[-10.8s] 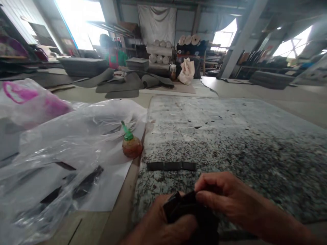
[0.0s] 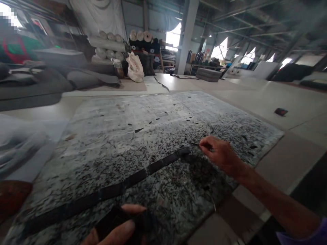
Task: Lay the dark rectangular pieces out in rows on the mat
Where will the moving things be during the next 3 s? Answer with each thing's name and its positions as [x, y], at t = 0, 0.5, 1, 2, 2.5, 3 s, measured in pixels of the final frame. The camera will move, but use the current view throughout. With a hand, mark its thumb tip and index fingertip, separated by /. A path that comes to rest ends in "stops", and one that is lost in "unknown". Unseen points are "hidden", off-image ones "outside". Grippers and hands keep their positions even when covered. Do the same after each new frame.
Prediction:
stack of dark rectangular pieces: hidden hidden [124, 238] [116, 236] outside outside
dark rectangular piece: [195, 144] [195, 146] [197, 148] [192, 150] stops
right hand: [200, 147]/[199, 149] [204, 148]/[201, 151] [202, 153]/[199, 151] [140, 234]/[140, 229] outside [128, 210]/[113, 197]

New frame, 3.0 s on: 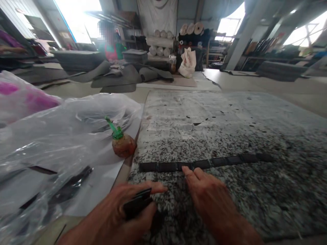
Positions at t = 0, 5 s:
stack of dark rectangular pieces: [138, 203] [265, 146]
left hand: [152, 200]/[158, 190] [281, 159]/[274, 156]

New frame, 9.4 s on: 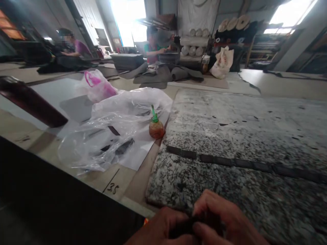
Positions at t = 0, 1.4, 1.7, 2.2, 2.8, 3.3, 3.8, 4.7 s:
stack of dark rectangular pieces: [185, 228] [152, 196] [156, 193] [156, 190] [156, 181] [151, 179] [153, 179] [162, 178]
dark rectangular piece: hidden hidden hidden [170, 184] [173, 178] [188, 159] [187, 163] [186, 159]
dark rectangular piece: hidden hidden hidden hidden hidden [167, 178] [169, 178] [209, 171]
right hand: [201, 227]/[199, 229] [182, 169]/[172, 167] [184, 168]/[173, 165] [178, 180]/[179, 183] [179, 176]/[185, 181] [196, 164]/[197, 166] [201, 172]/[193, 170] [211, 170]/[208, 168]

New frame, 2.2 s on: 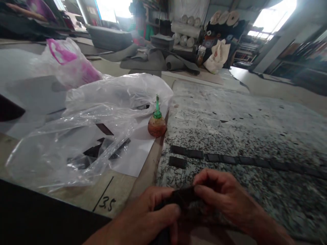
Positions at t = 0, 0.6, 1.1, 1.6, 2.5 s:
stack of dark rectangular pieces: [169, 203] [170, 192] [161, 190] [164, 189] [174, 186]
dark rectangular piece: [186, 194] [189, 187] [200, 162] [197, 165] [198, 161]
dark rectangular piece: hidden hidden [181, 187] [182, 186] [220, 172]
left hand: [180, 210]/[186, 227] [179, 189]/[181, 202] [172, 180]/[169, 201] [176, 179]/[172, 196] [191, 179]/[190, 191]
right hand: [193, 188]/[195, 191] [196, 184]/[200, 187] [211, 167]/[211, 169] [212, 174]/[204, 172] [223, 171]/[219, 169]

